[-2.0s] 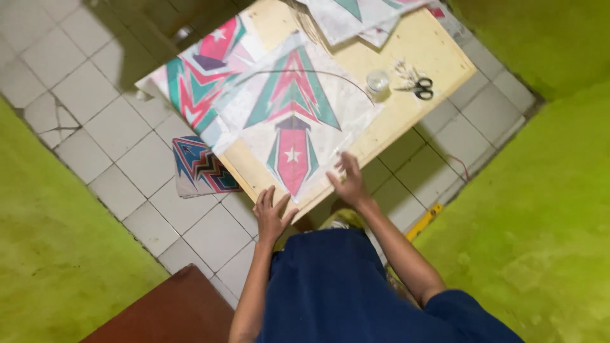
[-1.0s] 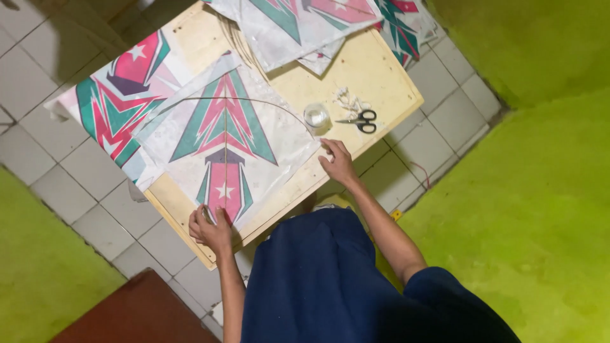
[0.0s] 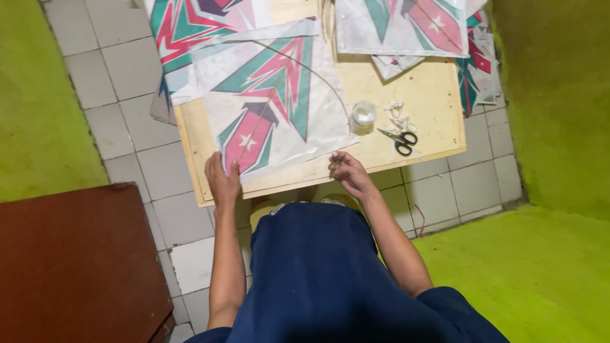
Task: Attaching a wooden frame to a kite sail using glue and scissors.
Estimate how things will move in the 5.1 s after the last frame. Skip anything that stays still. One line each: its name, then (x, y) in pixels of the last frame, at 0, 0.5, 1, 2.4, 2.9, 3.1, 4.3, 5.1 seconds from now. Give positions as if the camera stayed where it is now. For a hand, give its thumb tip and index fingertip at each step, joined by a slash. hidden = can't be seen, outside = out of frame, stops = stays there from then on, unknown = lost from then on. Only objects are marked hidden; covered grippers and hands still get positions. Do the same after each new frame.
white kite with pink and teal rocket print: (270, 97) (259, 107) (252, 114) (245, 121) (251, 117) (252, 115) (244, 106) (241, 114)
left hand: (236, 163)/(220, 153) (219, 183)/(220, 170) (220, 185)/(225, 177) (217, 186)/(226, 182) (217, 186)/(228, 183) (215, 188)/(223, 180) (203, 183)/(201, 168) (203, 181)/(202, 178)
right hand: (334, 173)/(334, 155) (266, 202)/(260, 178) (223, 206)/(225, 192) (246, 194)/(244, 184) (237, 168)/(221, 162) (231, 169)/(220, 167) (210, 163)/(204, 157) (223, 183)/(208, 171)

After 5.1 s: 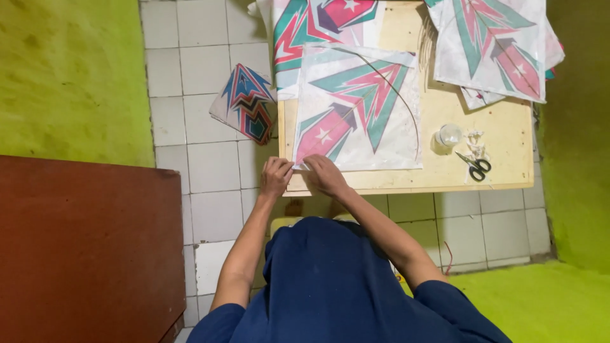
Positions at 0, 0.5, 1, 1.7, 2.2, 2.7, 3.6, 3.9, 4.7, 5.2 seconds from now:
left hand: (293, 167)/(293, 164) (294, 168)/(292, 166) (294, 170)/(292, 165) (292, 167)/(289, 165) (289, 162)/(290, 155) (370, 168)/(373, 156) (379, 157)/(378, 152) (402, 177)/(401, 162) (341, 176)/(322, 159) (343, 186)/(334, 166)
right hand: (309, 173)/(301, 158) (312, 170)/(305, 156) (299, 168)/(294, 153) (295, 166)/(293, 152) (323, 167)/(322, 155) (421, 170)/(427, 154) (420, 155)/(423, 146) (419, 153)/(421, 145) (347, 194)/(345, 169) (336, 193)/(335, 164)

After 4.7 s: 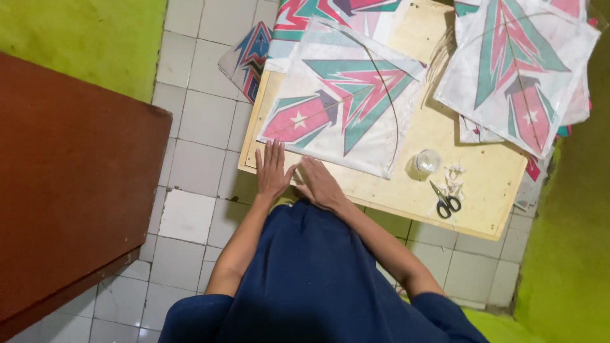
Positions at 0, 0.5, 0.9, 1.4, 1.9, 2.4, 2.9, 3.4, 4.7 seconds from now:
left hand: (297, 166)/(284, 143) (298, 176)/(295, 153) (301, 176)/(296, 151) (304, 175)/(298, 149) (305, 168)/(298, 147) (357, 176)/(353, 156) (384, 186)/(382, 166) (380, 187)/(381, 171) (382, 195)/(385, 178)
right hand: (295, 186)/(301, 161) (285, 182)/(293, 152) (304, 184)/(316, 157) (350, 189)/(366, 165) (377, 196)/(392, 173) (423, 173)/(436, 164) (413, 162)/(419, 162) (416, 163)/(426, 160) (382, 191)/(388, 177)

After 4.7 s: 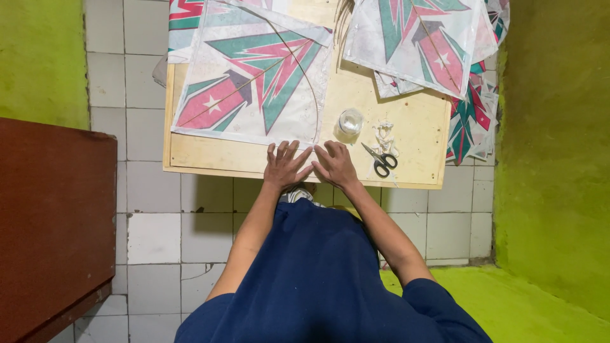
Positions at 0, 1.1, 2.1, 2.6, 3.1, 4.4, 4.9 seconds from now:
left hand: (312, 166)/(311, 148) (311, 167)/(310, 148) (312, 166)/(310, 149) (313, 169)/(309, 151) (313, 166)/(309, 150) (276, 182)/(281, 160) (282, 183)/(291, 158)
right hand: (312, 163)/(314, 147) (313, 163)/(312, 143) (315, 166)/(317, 148) (313, 164)/(313, 147) (315, 152)/(318, 136) (282, 172)/(295, 159) (284, 168)/(297, 156)

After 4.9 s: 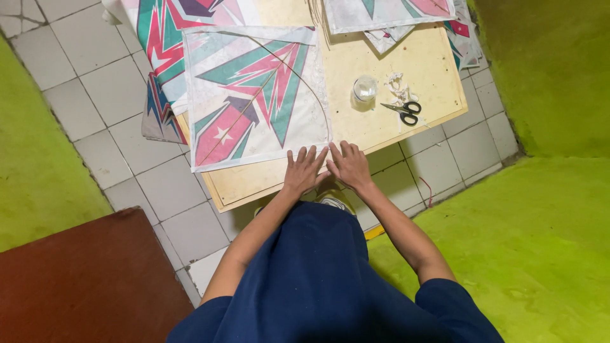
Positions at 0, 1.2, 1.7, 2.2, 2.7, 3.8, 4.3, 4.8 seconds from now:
black-handled scissors: (404, 111) (404, 111) (404, 111) (404, 111) (404, 111) (401, 112) (378, 135) (358, 132)
left hand: (329, 174)/(326, 149) (328, 175)/(326, 150) (333, 155)/(322, 154) (325, 124)/(324, 125) (325, 129)/(325, 128) (306, 144)/(303, 138) (333, 110)/(318, 104) (333, 115)/(319, 108)
right hand: (326, 160)/(330, 144) (331, 163)/(333, 146) (345, 153)/(346, 142) (390, 133)/(386, 125) (397, 114)/(392, 107) (413, 122)/(409, 105) (384, 146)/(376, 127) (356, 126)/(355, 139)

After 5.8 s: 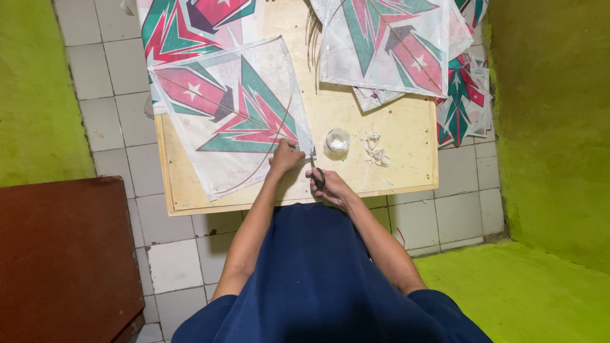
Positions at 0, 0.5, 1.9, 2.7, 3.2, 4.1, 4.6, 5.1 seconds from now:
black-handled scissors: (315, 171) (314, 171) (314, 160) (310, 169) (309, 168) (306, 163) (306, 160) (306, 155)
left hand: (303, 155)/(294, 144) (303, 155)/(294, 144) (306, 155)/(294, 144) (300, 152)/(296, 154) stops
right hand: (311, 167)/(306, 176) (309, 167)/(307, 174) (306, 155)/(306, 164) (303, 167)/(303, 176) (299, 163)/(299, 172) (296, 159)/(300, 170) (297, 153)/(299, 164) (293, 148)/(300, 162)

